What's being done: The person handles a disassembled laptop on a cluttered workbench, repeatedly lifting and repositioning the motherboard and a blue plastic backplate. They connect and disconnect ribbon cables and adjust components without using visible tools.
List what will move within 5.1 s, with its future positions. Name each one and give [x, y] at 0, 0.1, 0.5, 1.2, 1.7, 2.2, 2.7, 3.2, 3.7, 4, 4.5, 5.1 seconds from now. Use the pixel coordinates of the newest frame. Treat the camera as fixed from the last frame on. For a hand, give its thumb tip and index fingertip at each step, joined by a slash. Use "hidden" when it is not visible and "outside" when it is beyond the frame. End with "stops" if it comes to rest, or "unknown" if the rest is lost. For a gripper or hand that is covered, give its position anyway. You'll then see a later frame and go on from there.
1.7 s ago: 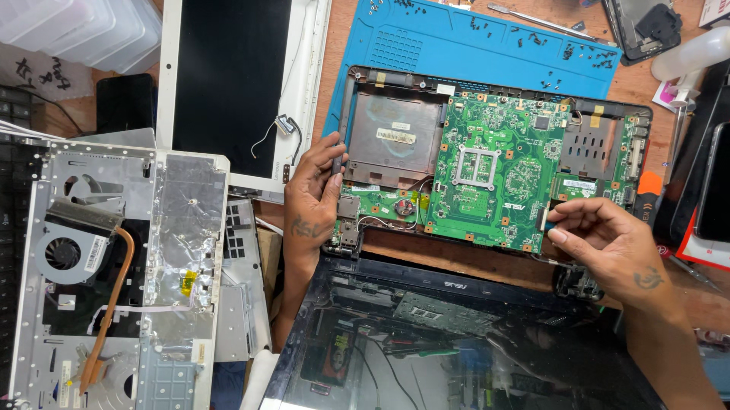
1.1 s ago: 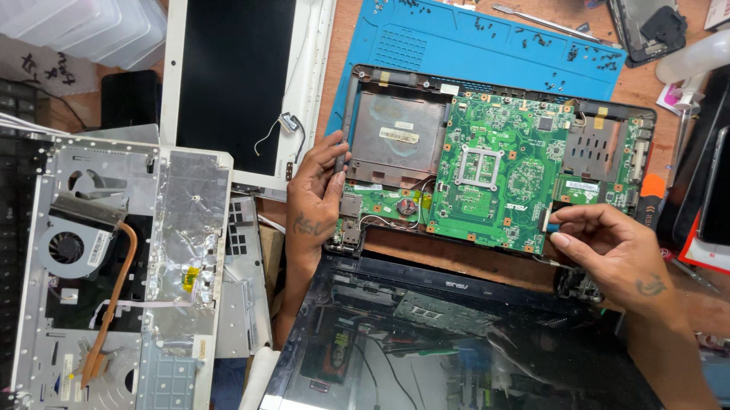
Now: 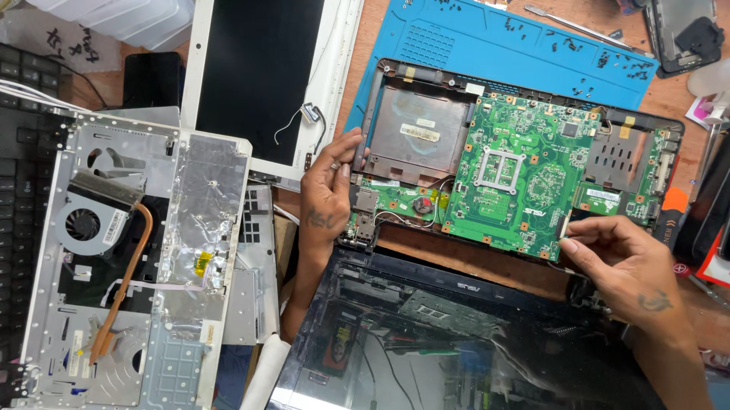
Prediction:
left hand: [347, 165]/[361, 139] [348, 164]/[360, 138] [357, 166]/[359, 135] [362, 165]/[362, 135] [361, 164]/[365, 139] [363, 165]/[365, 138] [362, 164]/[367, 142] [368, 160]/[371, 137] [371, 161]/[375, 140] [373, 164]/[376, 140] [382, 135]/[381, 105] [384, 136]/[386, 105]
right hand: [570, 244]/[574, 229] [568, 245]/[571, 229] [562, 238]/[567, 228] [564, 235]/[572, 230] [554, 244]/[562, 239] [557, 242]/[570, 239] [554, 242]/[565, 239] [609, 240]/[608, 235] [643, 223]/[651, 208] [643, 208]/[652, 195] [637, 159]/[638, 143] [607, 144]/[616, 135]

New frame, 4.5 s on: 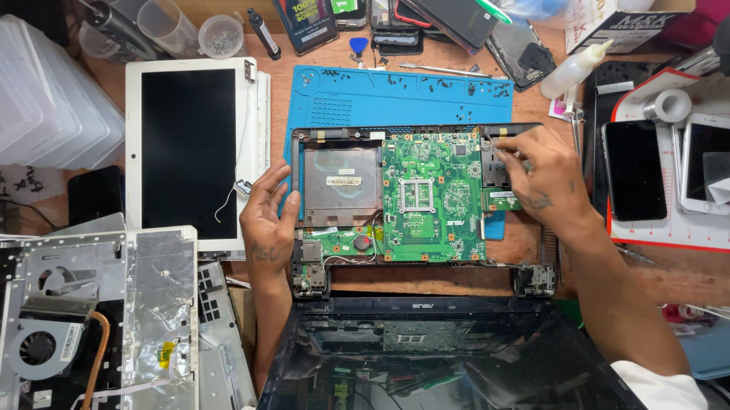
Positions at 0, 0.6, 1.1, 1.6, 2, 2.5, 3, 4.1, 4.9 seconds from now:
right hand: [504, 155]/[499, 143] [484, 149]/[487, 141] [481, 145]/[484, 139] [550, 114]/[550, 102] [517, 123]/[519, 114] [526, 121]/[528, 112] [571, 94]/[573, 89] [536, 112]/[540, 110] [528, 119]/[531, 113]

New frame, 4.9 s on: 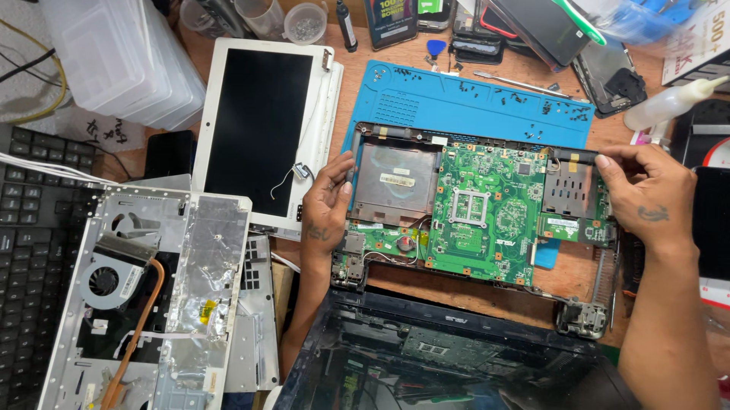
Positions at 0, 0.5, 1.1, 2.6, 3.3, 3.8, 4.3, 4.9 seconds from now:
left hand: [350, 184]/[352, 160] [352, 190]/[355, 161] [362, 144]/[360, 117] [359, 150]/[362, 131] [359, 151]/[354, 124] stops
right hand: [604, 161]/[608, 155] [596, 161]/[605, 155] [602, 165]/[609, 151] [559, 145]/[570, 135] [440, 2]/outside outside outside outside

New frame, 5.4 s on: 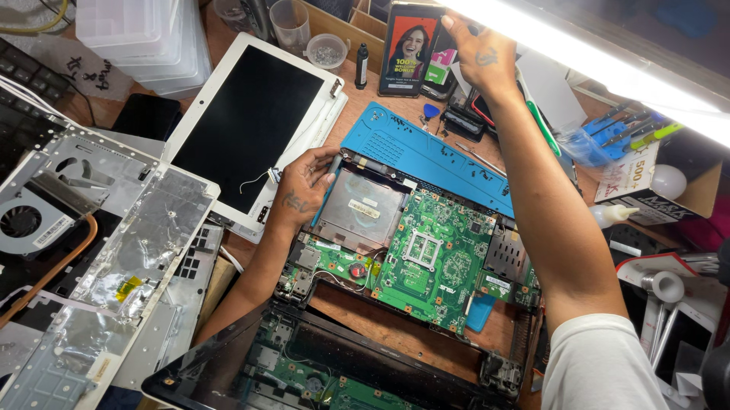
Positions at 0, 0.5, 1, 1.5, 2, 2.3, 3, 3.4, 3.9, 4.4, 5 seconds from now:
right hand: [447, 22]/[464, 37] [442, 17]/[449, 10] [446, 25]/[455, 22] [446, 47]/[460, 24] [479, 119]/[489, 88] [506, 190]/[517, 158] [561, 263]/[572, 252] [558, 260]/[572, 242] [538, 239]/[553, 214] [509, 191]/[528, 229] [540, 199]/[544, 188]

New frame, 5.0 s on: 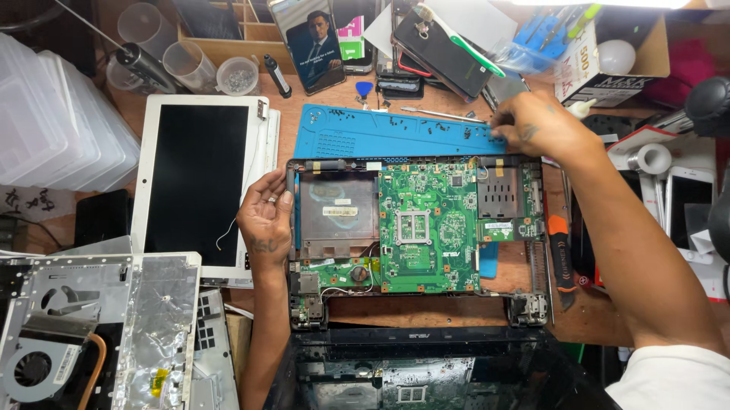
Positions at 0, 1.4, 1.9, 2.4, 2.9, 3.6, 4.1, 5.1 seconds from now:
left hand: [290, 191]/[280, 170] [293, 193]/[287, 171] [295, 191]/[287, 171] [296, 192]/[290, 173] [298, 196]/[295, 177] [303, 193]/[299, 173] [310, 200]/[302, 174] [303, 200]/[299, 176]
right hand: [494, 134]/[494, 122] [490, 137]/[500, 122] [463, 150]/[478, 165] [441, 141]/[443, 152] [489, 157]/[494, 158] [489, 158]/[494, 158] [487, 164]/[486, 159] [478, 172]/[485, 153]

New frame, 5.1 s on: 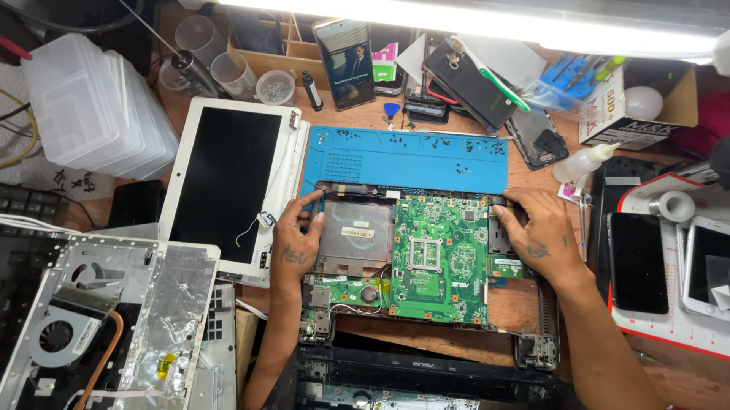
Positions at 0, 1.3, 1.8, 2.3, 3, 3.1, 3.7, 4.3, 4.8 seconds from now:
right hand: [498, 210]/[507, 192] [525, 215]/[529, 202] [523, 218]/[528, 204] [532, 214]/[531, 203] [527, 218]/[531, 204] [528, 217]/[532, 205] [561, 199]/[560, 189] stops

